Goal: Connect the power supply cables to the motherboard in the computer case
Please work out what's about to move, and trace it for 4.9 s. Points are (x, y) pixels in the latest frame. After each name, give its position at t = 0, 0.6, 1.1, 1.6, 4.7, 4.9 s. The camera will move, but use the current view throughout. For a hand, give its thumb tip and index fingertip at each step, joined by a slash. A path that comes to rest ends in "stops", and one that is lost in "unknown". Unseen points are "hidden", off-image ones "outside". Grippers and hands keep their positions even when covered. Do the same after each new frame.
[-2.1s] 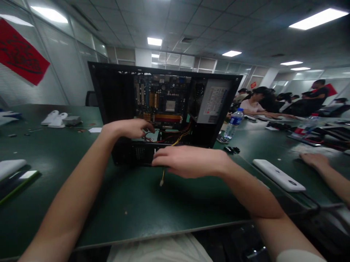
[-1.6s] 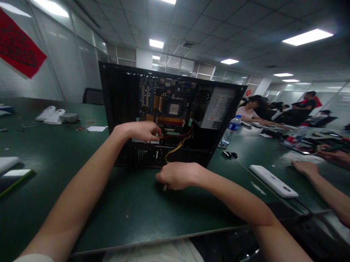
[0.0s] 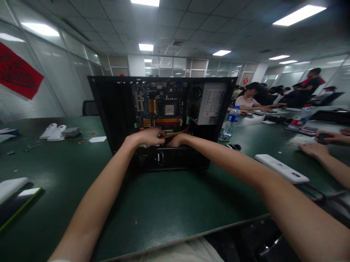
multicolored power cable bundle with black connector: (172, 134) (172, 135) (168, 135) (170, 139) (167, 139) (167, 140)
left hand: (164, 141)/(165, 141) (170, 143)/(174, 146) (169, 128)/(164, 137) (166, 138)/(165, 143) (166, 134)/(162, 141) (166, 134)/(163, 141)

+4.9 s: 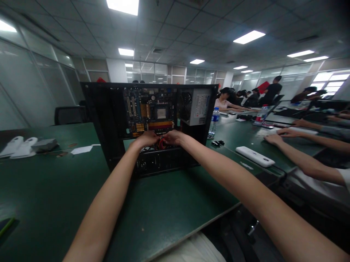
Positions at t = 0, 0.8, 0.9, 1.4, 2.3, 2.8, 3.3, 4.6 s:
multicolored power cable bundle with black connector: (161, 143) (161, 142) (161, 142) (161, 141) (163, 142) (162, 141) (161, 142) (158, 133)
left hand: (159, 137)/(156, 144) (159, 138)/(157, 144) (159, 138)/(157, 143) (160, 137)/(157, 144) (158, 135)/(156, 138) (158, 135)/(155, 138) (157, 142)/(157, 146) (159, 122)/(157, 114)
right hand: (163, 137)/(163, 133) (163, 137)/(160, 133) (163, 137)/(160, 134) (163, 137)/(162, 134) (167, 137)/(166, 139) (167, 138)/(166, 138) (166, 137)/(166, 138) (166, 121)/(164, 128)

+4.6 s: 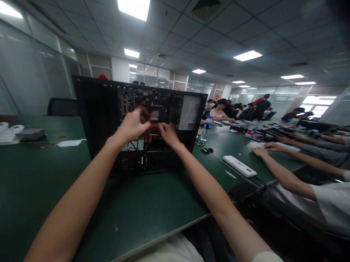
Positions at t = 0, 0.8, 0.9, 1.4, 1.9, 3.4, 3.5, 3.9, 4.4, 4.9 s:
multicolored power cable bundle with black connector: (148, 134) (158, 164) (157, 165) (160, 146) (172, 142) (164, 137) (164, 137) (164, 136) (163, 133) (150, 135)
left hand: (149, 123)/(149, 116) (129, 143)/(135, 136) (137, 149)/(143, 142) (138, 153)/(140, 154) (153, 147)/(158, 135) (153, 135)/(160, 116) (153, 134)/(160, 115) (152, 134)/(158, 114) (150, 127)/(151, 110) (148, 131)/(148, 137)
right hand: (157, 124)/(156, 130) (146, 167)/(149, 165) (147, 173)/(156, 168) (161, 155)/(163, 154) (167, 138)/(162, 137) (155, 131)/(152, 126) (154, 130)/(153, 125) (152, 128)/(154, 127) (147, 123)/(144, 114) (150, 122)/(151, 121)

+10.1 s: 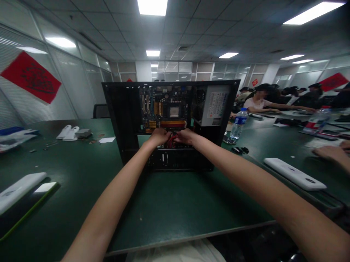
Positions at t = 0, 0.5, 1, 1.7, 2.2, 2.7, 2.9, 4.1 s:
multicolored power cable bundle with black connector: (171, 140) (172, 139) (175, 138) (175, 139) (174, 140) (175, 132) (173, 131) (182, 137)
left hand: (170, 133)/(167, 138) (170, 133)/(168, 134) (171, 133)/(169, 132) (166, 129)/(168, 129) (174, 134)/(171, 132) (174, 141)/(172, 137) (171, 144)/(171, 138) (175, 133)/(179, 122)
right hand: (176, 135)/(174, 131) (177, 135)/(175, 136) (180, 134)/(179, 136) (180, 134)/(180, 134) (177, 129)/(175, 130) (176, 121)/(172, 123) (170, 122)/(167, 124) (172, 122)/(168, 115)

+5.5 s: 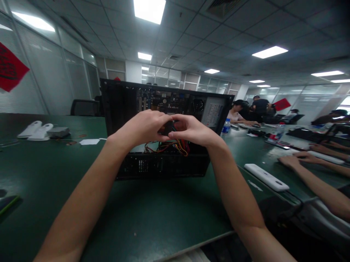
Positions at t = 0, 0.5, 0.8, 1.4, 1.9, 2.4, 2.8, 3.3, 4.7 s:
multicolored power cable bundle with black connector: (178, 143) (180, 135) (168, 139) (166, 144) (166, 144) (167, 143) (168, 144) (167, 145) (166, 142)
left hand: (168, 136)/(173, 121) (175, 128)/(175, 130) (166, 133)/(166, 140) (162, 142)/(162, 146) (162, 141)/(162, 144) (162, 138)/(160, 140) (164, 139)/(160, 138) (163, 140)/(162, 143) (163, 135)/(161, 138)
right hand: (168, 137)/(163, 124) (172, 118)/(174, 110) (168, 126)/(168, 124) (170, 136)/(170, 139) (170, 136)/(169, 139) (170, 135)/(170, 140) (171, 135)/(171, 141) (170, 138)/(170, 136) (171, 140)/(169, 138)

